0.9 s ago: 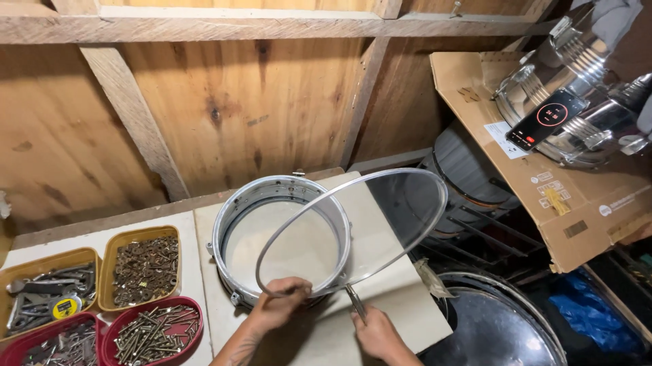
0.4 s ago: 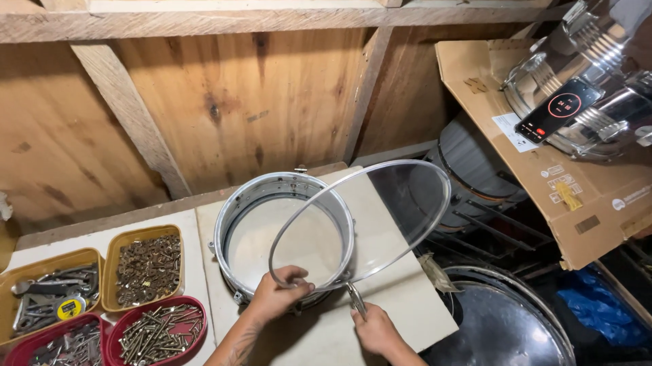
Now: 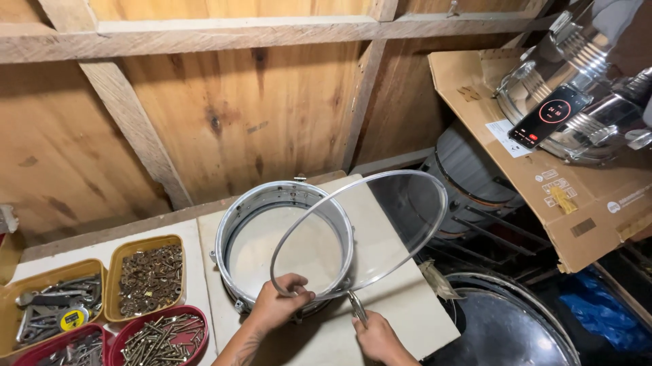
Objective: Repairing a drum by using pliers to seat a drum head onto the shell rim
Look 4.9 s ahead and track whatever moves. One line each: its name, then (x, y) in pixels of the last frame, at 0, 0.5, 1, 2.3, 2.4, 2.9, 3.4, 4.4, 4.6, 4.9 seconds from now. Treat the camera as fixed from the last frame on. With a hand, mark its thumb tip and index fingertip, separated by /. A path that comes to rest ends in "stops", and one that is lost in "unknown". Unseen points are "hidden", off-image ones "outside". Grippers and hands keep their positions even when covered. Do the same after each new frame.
clear drum head with metal rim: (360, 234) (363, 238) (375, 234) (355, 215) (355, 215) (349, 213) (371, 234) (369, 231) (365, 226) (365, 226)
metal locking pliers: (359, 309) (365, 313) (380, 306) (360, 299) stops
left hand: (312, 296)/(308, 286) (312, 299)/(306, 286) (316, 288)/(315, 283) (314, 283)/(323, 279) stops
right hand: (355, 319)/(363, 330) (362, 323)/(366, 335) (378, 316)/(382, 326) (355, 311)/(360, 321) (361, 309)/(364, 319) (357, 311)/(365, 322) (354, 310)/(364, 320) (351, 308)/(354, 324) (355, 308)/(358, 321) (355, 306)/(362, 320)

